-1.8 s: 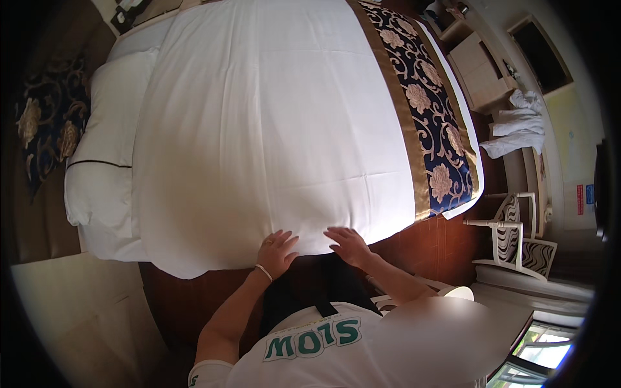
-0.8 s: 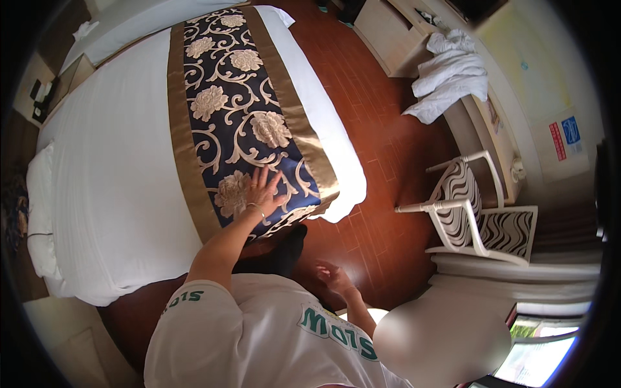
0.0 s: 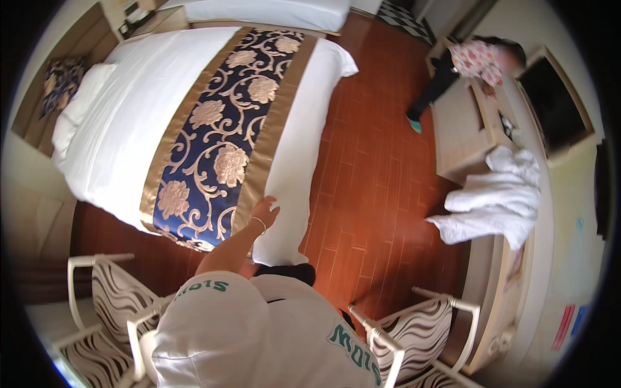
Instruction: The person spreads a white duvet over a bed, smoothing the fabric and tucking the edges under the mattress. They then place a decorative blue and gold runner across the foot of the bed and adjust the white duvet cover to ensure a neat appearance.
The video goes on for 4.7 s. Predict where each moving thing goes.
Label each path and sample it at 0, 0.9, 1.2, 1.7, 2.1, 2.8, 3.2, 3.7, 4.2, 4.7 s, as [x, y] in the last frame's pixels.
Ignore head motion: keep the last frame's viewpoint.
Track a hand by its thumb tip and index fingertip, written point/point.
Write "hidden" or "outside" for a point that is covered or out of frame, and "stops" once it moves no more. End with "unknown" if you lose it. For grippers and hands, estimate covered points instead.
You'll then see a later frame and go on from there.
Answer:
white duvet: [150, 121] [150, 121] [150, 121] [150, 121] [150, 121] [150, 121] [150, 121] [174, 106] [174, 103] [182, 87]
left hand: [276, 217]/[275, 213] [335, 131]/[334, 135] [319, 111]/[314, 113] [309, 61]/[309, 64] [307, 50]/[308, 51] [232, 24]/[233, 27] [204, 32]/[202, 37] [187, 39]/[188, 42] [187, 35]/[187, 37] [198, 32]/[198, 33]
right hand: [367, 328]/[364, 330] [412, 176]/[411, 178] [405, 102]/[403, 103] [386, 71]/[384, 74] [366, 40]/[365, 42] [278, 11]/[276, 13] [220, 8]/[219, 10] [155, 40]/[151, 41] [150, 42]/[149, 42] [157, 32]/[156, 32]

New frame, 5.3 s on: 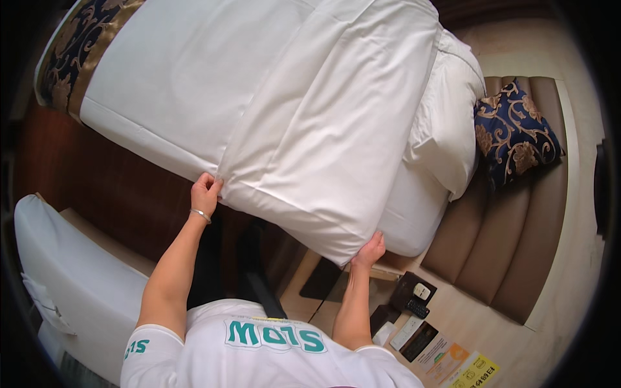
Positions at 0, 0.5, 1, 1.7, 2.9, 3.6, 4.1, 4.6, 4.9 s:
white duvet: [262, 102] [249, 102] [244, 110] [246, 116] [253, 135] [251, 127] [247, 120] [260, 99] [264, 92]
left hand: [221, 182]/[217, 189] [187, 169]/[186, 177] [197, 173]/[194, 177] [197, 175]/[196, 178] [205, 182]/[203, 184] [208, 187]/[207, 187] [212, 190]/[209, 186] [218, 155]/[210, 153] [273, 124]/[266, 92]
right hand: [378, 229]/[368, 225] [362, 222]/[355, 226] [377, 189]/[373, 187] [380, 148]/[374, 144] [408, 132]/[402, 134] [346, 226]/[353, 225] [374, 214]/[367, 219] [393, 154]/[405, 148] [369, 160]/[382, 143]

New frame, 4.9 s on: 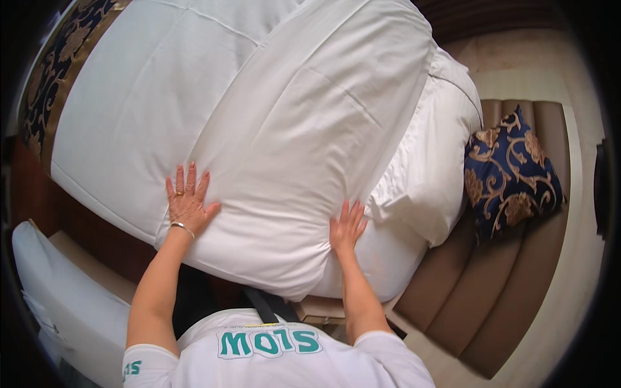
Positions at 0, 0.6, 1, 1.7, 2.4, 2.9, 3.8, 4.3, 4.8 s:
white duvet: [228, 131] [232, 156] [219, 159] [203, 161] [212, 130] [174, 136] [145, 126] [154, 137] [150, 145]
left hand: [217, 194]/[206, 160] [212, 207]/[206, 177] [168, 227]/[163, 221] [167, 236]/[167, 235] [169, 245]/[167, 243] [163, 234]/[156, 223] [135, 213]/[141, 210] [150, 217]/[157, 210] [167, 233]/[168, 231]
right hand: [331, 217]/[346, 199] [313, 224]/[300, 208] [297, 300]/[290, 288] [325, 280]/[331, 278] [329, 269]/[331, 273] [169, 264]/[155, 239] [139, 252]/[125, 244] [151, 250]/[139, 247] [144, 256]/[135, 253]

